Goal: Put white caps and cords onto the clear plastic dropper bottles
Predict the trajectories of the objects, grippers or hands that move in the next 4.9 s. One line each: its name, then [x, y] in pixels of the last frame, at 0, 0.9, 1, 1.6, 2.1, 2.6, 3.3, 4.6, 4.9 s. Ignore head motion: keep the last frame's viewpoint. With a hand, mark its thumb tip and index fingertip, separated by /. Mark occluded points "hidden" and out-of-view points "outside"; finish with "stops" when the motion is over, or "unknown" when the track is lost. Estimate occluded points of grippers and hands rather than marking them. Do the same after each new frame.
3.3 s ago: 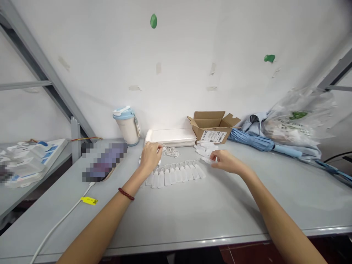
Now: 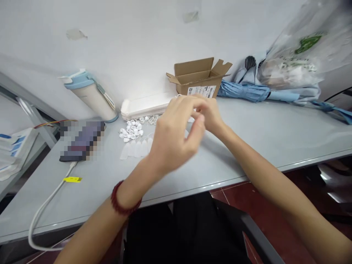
clear plastic dropper bottle: hidden [186, 118] [186, 118] [189, 125] [191, 131] [189, 131] stops
clear plastic dropper bottle: hidden hidden hidden hidden hidden hidden [194, 121] [174, 116] [176, 116]
thin white cord: hidden hidden hidden hidden hidden hidden [159, 121] [169, 111] [172, 112]
left hand: [197, 118]/[209, 109] [187, 127]/[187, 116] [187, 127]/[186, 115] [193, 134]/[189, 128] [195, 138]/[187, 129] [195, 136]/[191, 127] [156, 125]/[162, 126] [160, 120]/[171, 114] [164, 122]/[177, 115]
right hand: [185, 109]/[185, 102] [182, 121]/[186, 120] [182, 120]/[187, 120] [187, 127]/[193, 129] [191, 130]/[193, 130] [195, 123]/[192, 122] [198, 123]/[192, 119] [181, 118]/[176, 115] [181, 119]/[174, 112]

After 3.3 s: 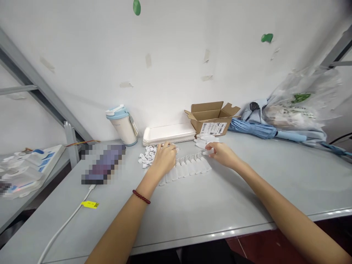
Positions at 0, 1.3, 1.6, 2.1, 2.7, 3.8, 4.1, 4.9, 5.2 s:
clear plastic dropper bottle: [208, 152] [193, 148] [194, 148] [193, 150] [183, 174] [170, 206] [173, 210] [143, 209] [142, 208]
thin white cord: [176, 150] [187, 144] [190, 145] [184, 154] [176, 166] [164, 192] [163, 189] hidden hidden
left hand: [173, 153]/[178, 155] [180, 151]/[190, 146] [184, 153]/[195, 147] [187, 152]/[194, 148] [180, 174]/[180, 173] [161, 209]/[158, 192] [170, 227]/[172, 206] [140, 218]/[147, 198] [138, 216]/[146, 197]
right hand: [212, 154]/[206, 150] [199, 150]/[194, 147] [200, 151]/[193, 144] [198, 151]/[193, 145] [181, 179]/[181, 175] [176, 216]/[169, 201] [175, 214]/[169, 201] outside/[151, 213] outside/[142, 211]

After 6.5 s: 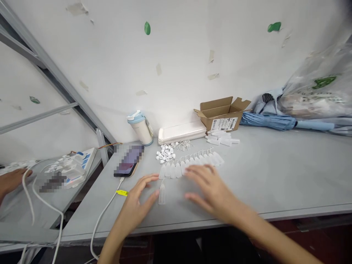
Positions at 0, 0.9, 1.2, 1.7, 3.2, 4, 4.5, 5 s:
clear plastic dropper bottle: hidden [213, 141] [213, 141] [212, 141] [205, 142] [203, 141] [201, 143] [198, 148]
thin white cord: hidden hidden hidden [177, 142] [176, 142] hidden hidden [191, 146]
left hand: [157, 188]/[159, 178] [176, 152]/[185, 149] [172, 147]/[179, 140] [174, 148]/[180, 139] [179, 146]/[180, 133] [190, 156]/[192, 137] [195, 160]/[199, 146] [196, 156]/[201, 152]
right hand: [186, 194]/[183, 176] [215, 142]/[210, 141] [218, 142]/[214, 142] [218, 143]/[213, 141] [209, 143]/[207, 141] [207, 143]/[207, 142] [207, 144]/[205, 143] [204, 149]/[201, 149]

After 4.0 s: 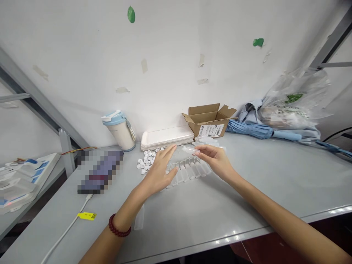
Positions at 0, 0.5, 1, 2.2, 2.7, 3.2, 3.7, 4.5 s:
clear plastic dropper bottle: [190, 150] [189, 153] [185, 158] [184, 165] [186, 162] [185, 168] [187, 168] [185, 165]
left hand: [176, 167]/[179, 146] [181, 172]/[186, 156] [183, 168]/[187, 162] [178, 165]/[184, 159] [180, 167]/[186, 163] [182, 162]/[184, 168] [184, 164]/[183, 178] [181, 162]/[183, 164]
right hand: [195, 153]/[194, 151] [194, 154]/[192, 153] [192, 160]/[188, 160] [188, 169]/[180, 159] [189, 166]/[184, 157] [189, 170]/[182, 163] [188, 172]/[183, 162] [187, 168]/[182, 164]

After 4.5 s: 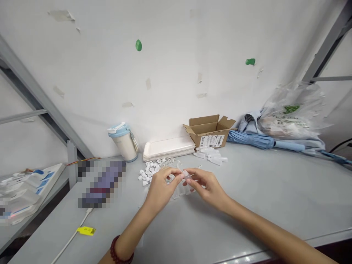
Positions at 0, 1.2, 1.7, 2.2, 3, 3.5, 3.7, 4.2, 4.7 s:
clear plastic dropper bottle: [186, 177] [147, 237] [145, 238] [144, 238] [146, 234] stops
thin white cord: [179, 165] [153, 209] hidden hidden [150, 211] stops
left hand: [182, 173]/[184, 176] [150, 248]/[146, 222] [146, 250]/[147, 223] [146, 247]/[151, 222] [166, 165]/[171, 166] [159, 178]/[173, 170] [158, 180]/[174, 171] [160, 177]/[174, 174] [157, 163]/[165, 158]
right hand: [188, 179]/[183, 175] [157, 234]/[151, 226] [157, 232]/[151, 231] [156, 236]/[151, 232] [198, 153]/[196, 155] [212, 159]/[201, 155] [215, 160]/[201, 155] [215, 161]/[201, 160] [212, 160]/[203, 161]

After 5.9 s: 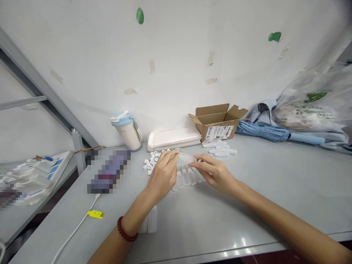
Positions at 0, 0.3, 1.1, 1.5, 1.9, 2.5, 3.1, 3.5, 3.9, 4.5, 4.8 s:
clear plastic dropper bottle: [188, 158] [187, 159] [190, 163] [194, 160] [195, 159] [195, 159] [190, 169] [188, 168] [179, 179] [166, 225] [162, 219]
thin white cord: [179, 152] [181, 152] [186, 155] [191, 153] [193, 151] [191, 149] [185, 158] [185, 158] [176, 167] [165, 205] [164, 199]
left hand: [173, 162]/[184, 154] [176, 163]/[185, 154] [184, 173]/[190, 158] [188, 180]/[198, 166] [189, 181]/[199, 168] [189, 175]/[196, 168] [187, 166]/[190, 174] [184, 165]/[187, 167] [181, 198]/[180, 175] [160, 238]/[164, 209] [157, 232]/[163, 205]
right hand: [200, 166]/[189, 166] [200, 166]/[189, 166] [195, 170]/[192, 157] [195, 167]/[191, 154] [196, 166]/[193, 153] [196, 164]/[194, 154] [191, 177]/[187, 162] [187, 173]/[183, 163] [177, 183]/[176, 176] [168, 238]/[170, 220] [171, 229]/[167, 214]

